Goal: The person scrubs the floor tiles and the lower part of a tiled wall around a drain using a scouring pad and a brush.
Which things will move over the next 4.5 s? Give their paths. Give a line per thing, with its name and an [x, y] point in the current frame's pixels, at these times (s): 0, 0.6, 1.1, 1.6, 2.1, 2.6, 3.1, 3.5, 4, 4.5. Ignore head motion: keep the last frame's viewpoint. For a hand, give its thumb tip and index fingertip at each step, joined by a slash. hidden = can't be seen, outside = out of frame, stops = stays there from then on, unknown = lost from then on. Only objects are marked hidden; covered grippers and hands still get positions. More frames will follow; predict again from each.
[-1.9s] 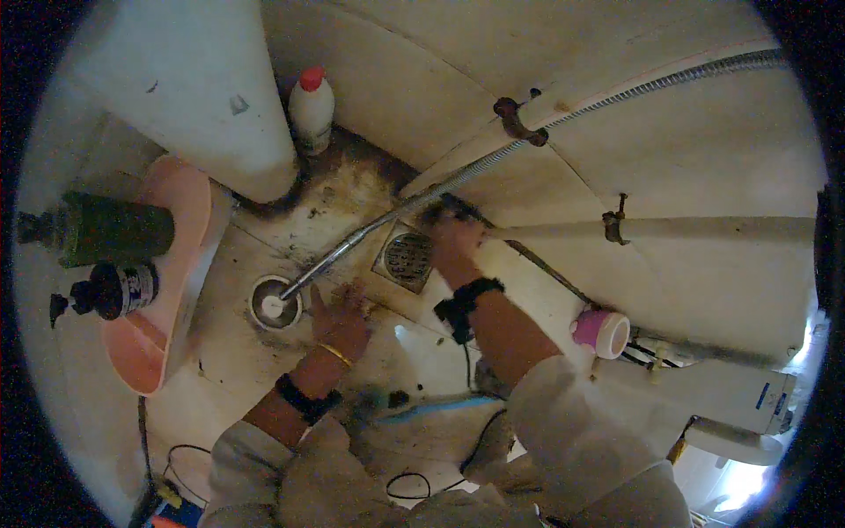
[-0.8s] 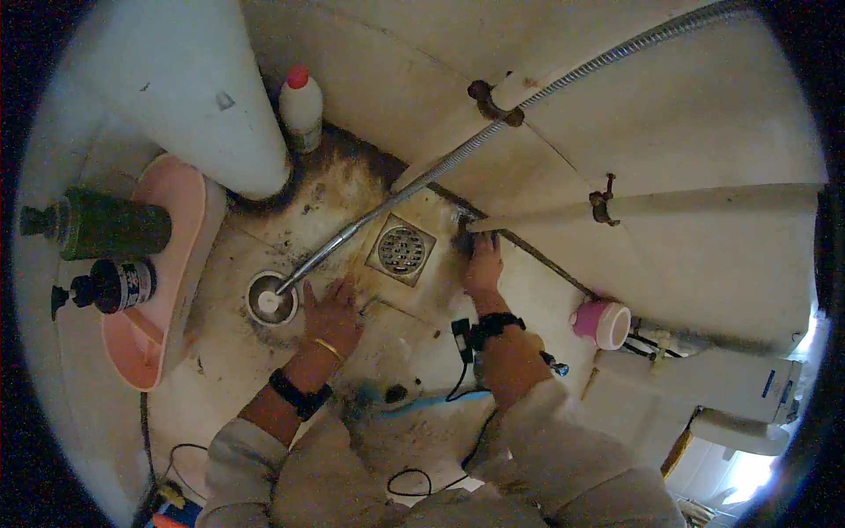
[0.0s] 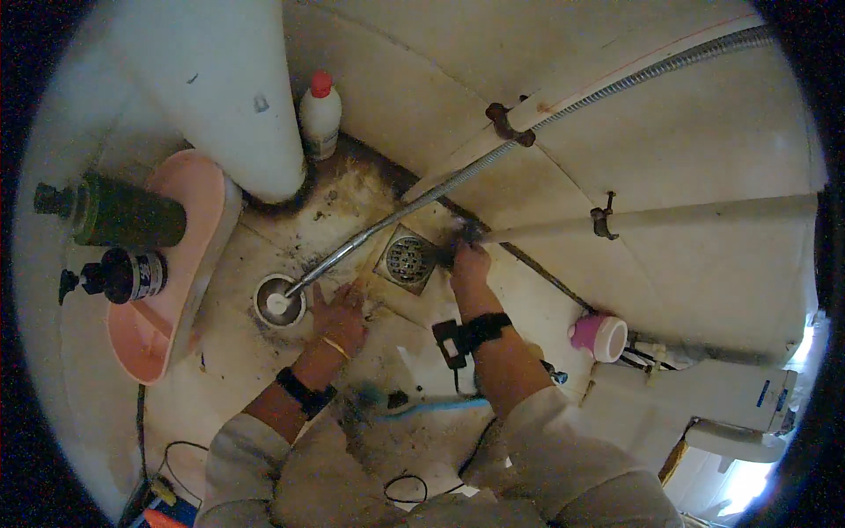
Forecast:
gray steel wool scouring pad: [457, 247] [451, 216] [484, 256] [714, 271] [547, 217] [553, 224] [522, 233] [514, 236] [499, 240] [437, 195]
left hand: [364, 324]/[358, 291] [358, 326]/[353, 291] [367, 319]/[365, 289] [372, 308]/[359, 286] [409, 307]/[394, 276] [387, 344]/[371, 316] [399, 328]/[383, 304] [414, 326]/[398, 299] [493, 236]/[504, 242] [435, 195]/[436, 199]
right hand: [448, 243]/[458, 232] [461, 203]/[456, 194] [502, 255]/[497, 239] [716, 289]/[715, 268] [553, 245]/[537, 223] [555, 251]/[543, 220] [523, 254]/[507, 227] [524, 238]/[513, 226] [509, 281]/[496, 246] [717, 243]/[726, 227]

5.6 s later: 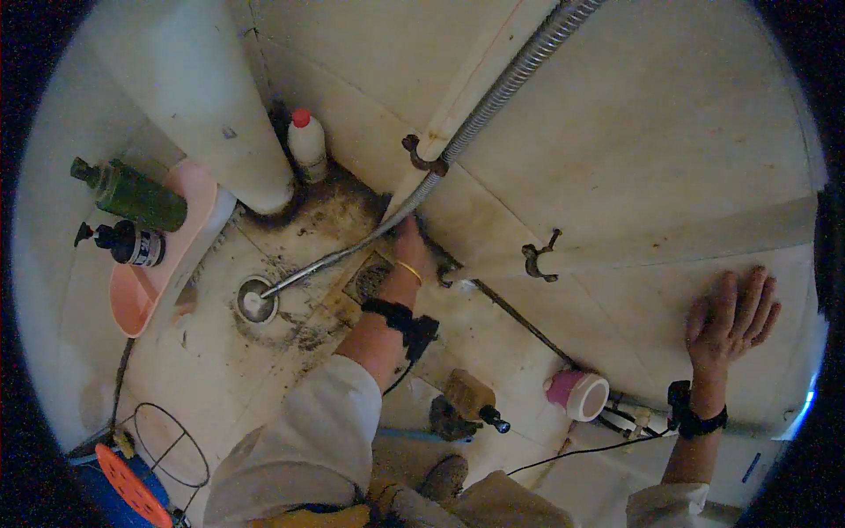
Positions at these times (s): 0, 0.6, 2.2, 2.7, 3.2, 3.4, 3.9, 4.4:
gray steel wool scouring pad: [399, 214] [447, 230] [460, 243] [440, 245] [484, 208] [455, 223] [471, 309] [592, 283]
left hand: [430, 228]/[415, 214] [457, 242]/[450, 230] [455, 221]/[468, 221] [442, 244]/[443, 227] [490, 215]/[483, 207] [465, 221]/[459, 215] [489, 311]/[489, 295] [547, 267]/[528, 235]
right hand: [712, 294]/[734, 263] [714, 292]/[737, 262] [707, 281]/[720, 248] [707, 284]/[721, 252] [698, 281]/[713, 246] [692, 280]/[712, 246] [512, 371]/[537, 334] [584, 297]/[592, 282]

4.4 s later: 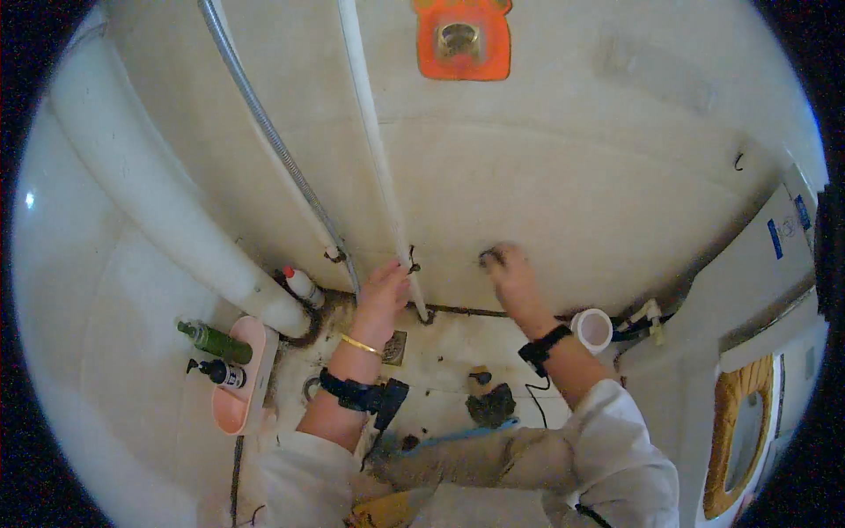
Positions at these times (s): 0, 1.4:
gray steel wool scouring pad: [491, 257] [512, 165]
left hand: [404, 267]/[404, 260] [393, 252]/[399, 250]
right hand: [495, 269]/[490, 257] [503, 187]/[503, 175]

